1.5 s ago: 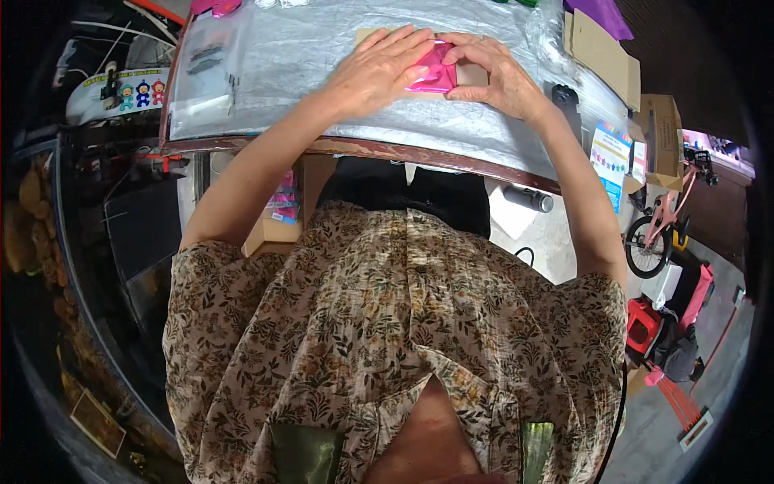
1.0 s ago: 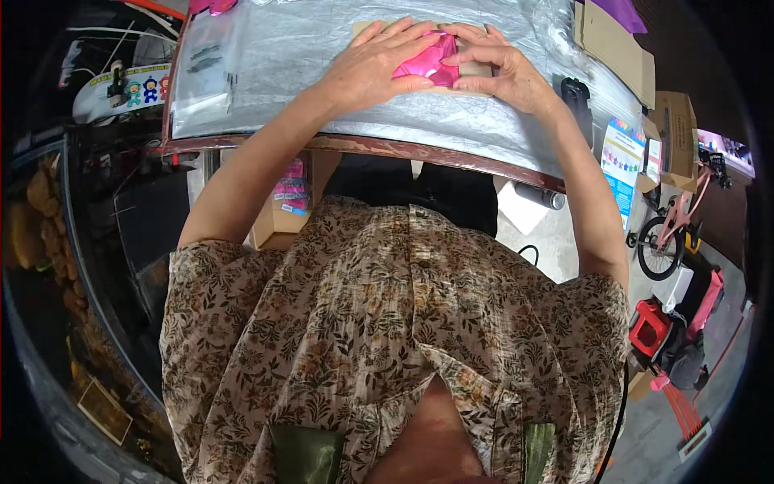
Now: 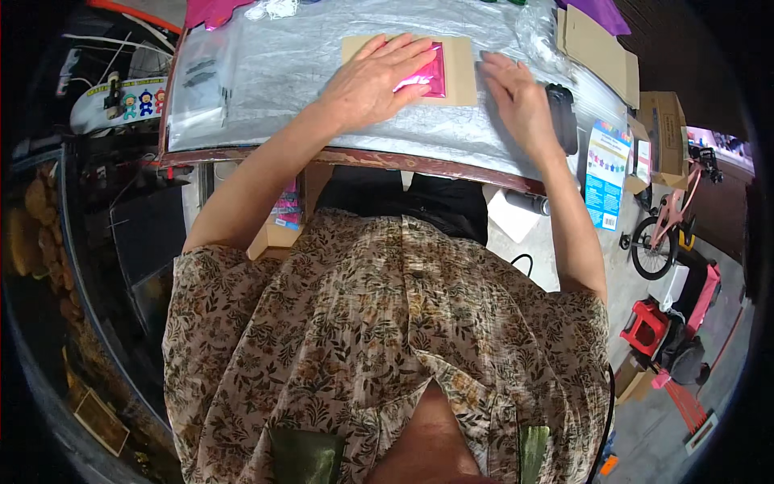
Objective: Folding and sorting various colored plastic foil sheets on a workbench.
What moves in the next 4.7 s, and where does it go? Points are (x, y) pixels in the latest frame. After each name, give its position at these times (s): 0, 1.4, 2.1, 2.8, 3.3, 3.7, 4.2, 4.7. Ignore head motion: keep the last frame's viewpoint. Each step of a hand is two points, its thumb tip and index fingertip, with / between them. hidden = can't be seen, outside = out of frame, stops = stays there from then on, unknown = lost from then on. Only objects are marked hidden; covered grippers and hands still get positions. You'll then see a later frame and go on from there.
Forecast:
folded pink foil sheet: (421, 70) (416, 71) (424, 70) (435, 68) (440, 69) (442, 63) (451, 67) (439, 75)
cardboard backing card with blue flap: (409, 70) (397, 68) (391, 71) (411, 68) (418, 70) (418, 81) (411, 71) (410, 72)
small white piece: hidden hidden hidden (326, 33) (364, 43) hidden hidden hidden
left hand: (426, 91)/(432, 52) (409, 96)/(403, 37) (420, 94)/(407, 35) (312, 54)/(322, 36) (352, 52)/(362, 38) (412, 59)/(413, 24) (369, 32)/(363, 17) (412, 79)/(406, 64)
right hand: (494, 80)/(485, 66) (455, 77)/(454, 53) (452, 66)/(454, 75) (469, 73)/(465, 81) (471, 73)/(465, 77) (475, 76)/(465, 74) (483, 78)/(474, 74) (478, 91)/(469, 82)

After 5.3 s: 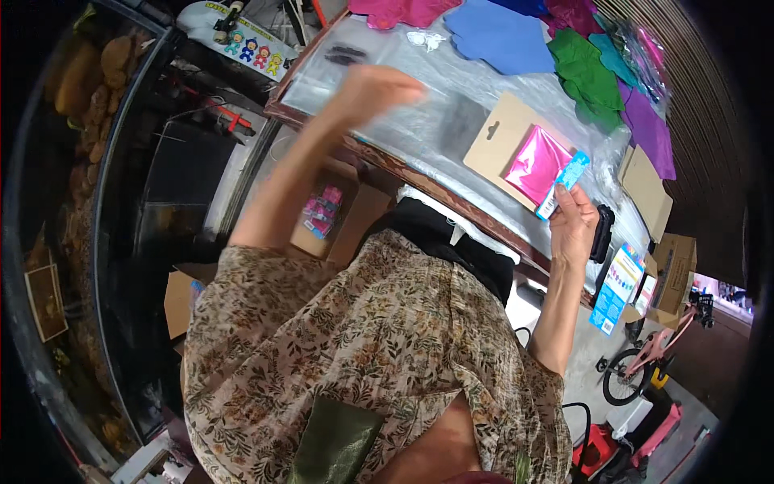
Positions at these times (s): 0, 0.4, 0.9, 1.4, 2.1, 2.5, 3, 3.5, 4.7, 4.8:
folded pink foil sheet: (538, 165) (537, 163) (549, 168) (560, 180) (541, 181) (538, 183) (541, 168) (539, 173) (519, 162) (519, 161)
cardboard backing card with blue flap: (522, 152) (521, 152) (532, 158) (545, 173) (531, 179) (530, 183) (533, 167) (531, 170) (513, 160) (513, 159)
clear plastic bag: hidden (340, 70) (340, 62) (470, 132) (463, 138) stops
left hand: (417, 101)/(415, 91) (339, 75)/(336, 69) (340, 38)/(336, 30) (491, 130)/(487, 113) (494, 149)/(485, 137) (492, 145)/(485, 142) (493, 156)/(485, 153) stops
right hand: (560, 189)/(557, 178) (559, 185)/(555, 175) (567, 192)/(564, 180) (578, 205)/(576, 195) (563, 195)/(560, 193) (562, 195)/(558, 196) (564, 176)/(562, 179) (559, 182)/(557, 179) (538, 172)/(536, 173) (536, 172)/(534, 173)

